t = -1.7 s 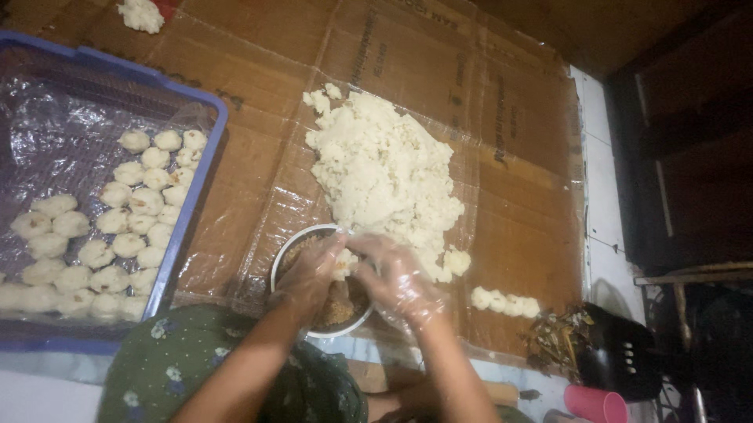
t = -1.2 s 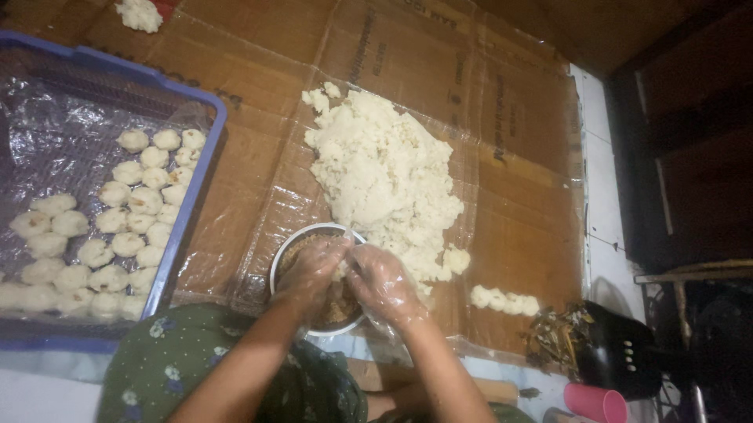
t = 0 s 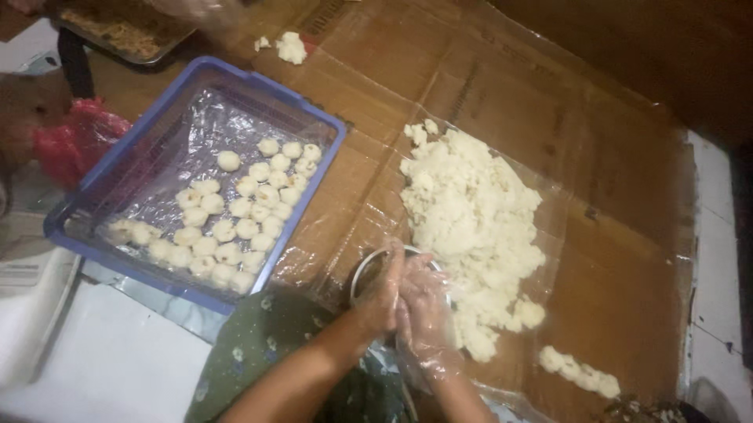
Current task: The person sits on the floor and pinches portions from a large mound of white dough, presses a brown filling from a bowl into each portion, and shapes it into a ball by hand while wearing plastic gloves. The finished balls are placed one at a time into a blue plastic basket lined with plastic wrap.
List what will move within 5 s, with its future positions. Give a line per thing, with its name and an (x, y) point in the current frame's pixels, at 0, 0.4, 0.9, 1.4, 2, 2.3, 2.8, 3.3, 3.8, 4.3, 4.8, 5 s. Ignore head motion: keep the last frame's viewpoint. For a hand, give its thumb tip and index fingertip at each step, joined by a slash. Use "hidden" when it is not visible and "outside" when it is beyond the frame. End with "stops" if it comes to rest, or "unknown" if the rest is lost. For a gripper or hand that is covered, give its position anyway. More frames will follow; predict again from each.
white stuffed dough ball: hidden hidden (417, 280) (452, 282) (492, 284) (511, 285) (538, 300) (523, 299) (510, 298) (563, 306) (556, 328) (554, 337)
left hand: (392, 249)/(433, 259) (397, 261)/(422, 279) (407, 261)/(416, 263) (405, 258)/(423, 281) (398, 262)/(428, 286) (381, 241)/(407, 257) (388, 242)/(409, 260) (391, 246)/(412, 263) (394, 248)/(410, 261) (389, 244)/(407, 262) (396, 248)/(414, 264) (396, 247)/(413, 263)
right hand: (404, 303)/(402, 282) (423, 293)/(419, 280) (489, 308)/(489, 307) (422, 289)/(422, 284) (422, 299)/(420, 283) (528, 271)/(508, 270) (552, 280)/(544, 278) (485, 291)/(494, 287) (510, 283)/(513, 281) (594, 290)/(571, 290) (577, 323)/(576, 320) (553, 343)/(553, 324)

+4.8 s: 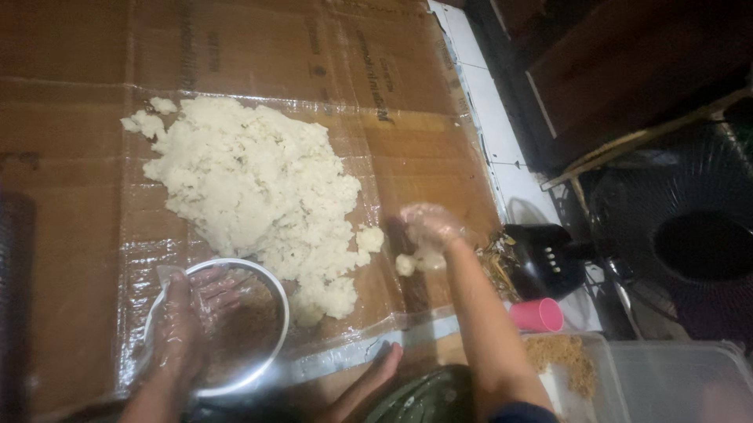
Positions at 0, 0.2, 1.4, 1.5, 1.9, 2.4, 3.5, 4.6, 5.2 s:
white stuffed dough ball: hidden hidden hidden hidden hidden hidden hidden (351, 250) (297, 266)
small lump of white dough: (371, 239) (371, 239) hidden hidden (331, 226) hidden (348, 161) stops
right hand: (408, 219)/(408, 216) (401, 246)/(396, 229) (346, 253)/(350, 241) (337, 228)/(337, 224) (325, 235)/(331, 212) (303, 260)/(304, 253) (319, 279)/(308, 263) (339, 255)/(341, 248) (330, 263)/(340, 243)

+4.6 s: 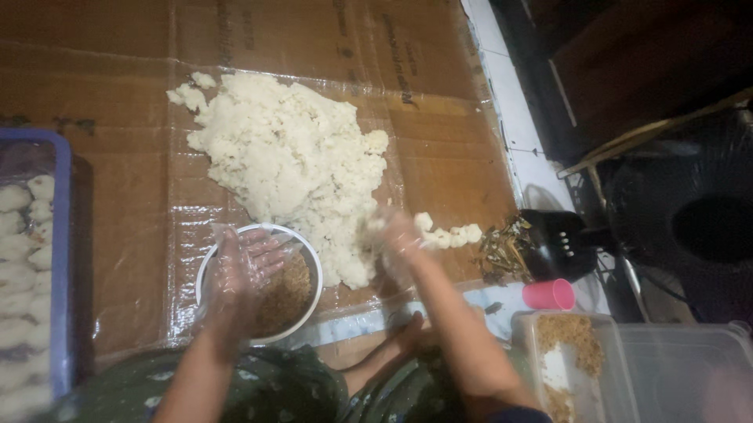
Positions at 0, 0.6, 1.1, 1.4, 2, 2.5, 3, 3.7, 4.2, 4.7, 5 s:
white stuffed dough ball: (376, 226) (330, 237) (280, 248) (266, 266) (265, 251) (267, 265) (261, 258) (259, 250) (258, 245) (272, 264) (260, 257)
left hand: (227, 232)/(264, 233) (226, 233)/(263, 237) (228, 233)/(269, 233) (251, 248)/(276, 239) (251, 243)/(250, 236) (254, 267)/(261, 247) (242, 266)/(247, 239) (255, 238)/(255, 242) (230, 237)/(251, 242) (260, 246)/(276, 247) (220, 235)/(269, 250)
right hand: (365, 230)/(367, 223) (351, 241)/(360, 222) (279, 258)/(267, 233) (259, 287)/(250, 263) (272, 290)/(274, 276) (270, 257)/(264, 252) (294, 250)/(288, 250) (266, 277)/(253, 249) (266, 258)/(253, 233) (260, 272)/(258, 269) (279, 245)/(266, 234)

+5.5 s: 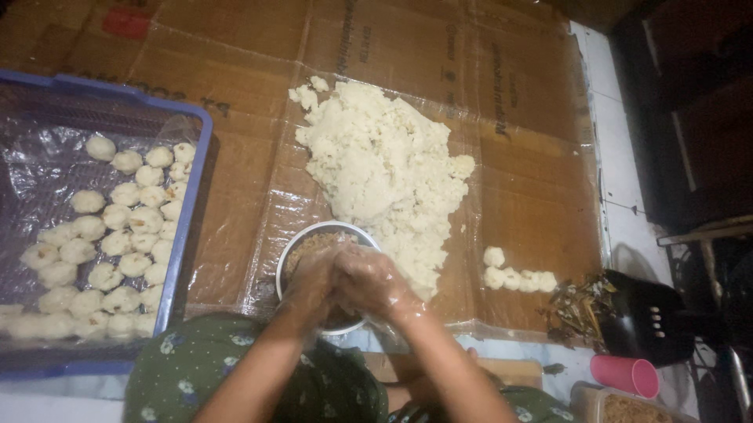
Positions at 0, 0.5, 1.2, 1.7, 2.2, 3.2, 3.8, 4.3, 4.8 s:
white stuffed dough ball: hidden hidden hidden hidden hidden hidden (366, 261) (345, 255) (339, 248)
left hand: (345, 247)/(358, 248) (295, 236)/(341, 229) (279, 222)/(320, 219) (321, 241)/(322, 217) (290, 220)/(331, 219) (292, 222)/(326, 224) (336, 234)/(361, 238) (341, 261)/(327, 225) (331, 237)/(332, 232)
right hand: (335, 272)/(337, 270) (319, 282)/(317, 255) (498, 257)/(498, 257) (419, 290)/(421, 281) (428, 291)/(430, 284) (431, 304)/(433, 288) (363, 261)/(354, 245) (352, 252)/(360, 242) (337, 298)/(335, 285)

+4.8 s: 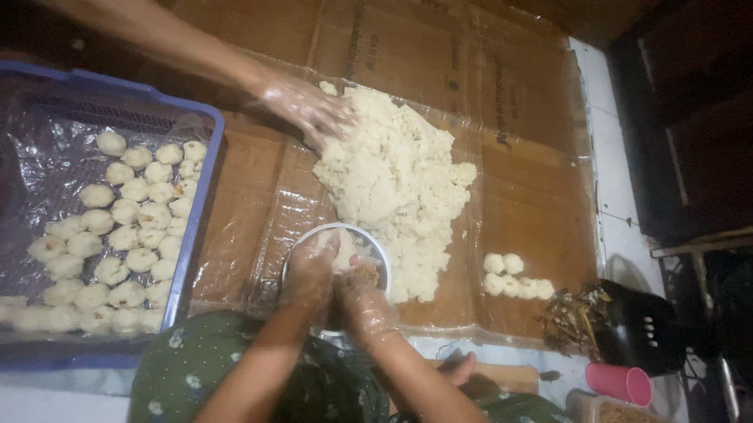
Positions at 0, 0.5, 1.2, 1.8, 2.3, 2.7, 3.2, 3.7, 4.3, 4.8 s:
white stuffed dough ball: (344, 250) (348, 261) (350, 260) (344, 253) (339, 247) (347, 269) hidden hidden (354, 252) (358, 254)
left hand: (336, 239)/(336, 234) (333, 256)/(349, 247) (335, 244)/(352, 244) (330, 272)/(327, 246) (324, 234)/(346, 238) (340, 245)/(358, 252) (359, 252)/(365, 265) (298, 223)/(361, 229) (339, 241)/(363, 239) (353, 257)/(360, 259)
right hand: (339, 301)/(337, 288) (364, 264)/(363, 250) (348, 268)/(353, 247) (335, 279)/(337, 246) (350, 257)/(344, 236) (351, 270)/(349, 259) (343, 269)/(350, 283) (321, 281)/(322, 267) (403, 236)/(405, 231) (416, 242)/(421, 240)

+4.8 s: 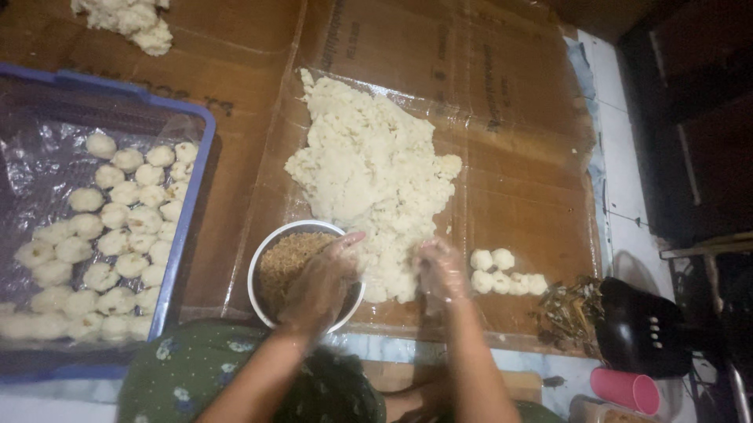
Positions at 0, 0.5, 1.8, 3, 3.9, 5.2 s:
white stuffed dough ball: (355, 257) (361, 259) (344, 258) hidden hidden (527, 263)
left hand: (349, 262)/(356, 263) (357, 274)/(364, 277) (338, 247)/(345, 244) (308, 230)/(365, 251) (304, 227)/(330, 232) (322, 231)/(340, 234)
right hand: (416, 244)/(421, 241) (373, 267)/(371, 263) (391, 286)/(389, 281) (335, 298)/(330, 255) (514, 253)/(526, 258) (432, 260)/(444, 246)

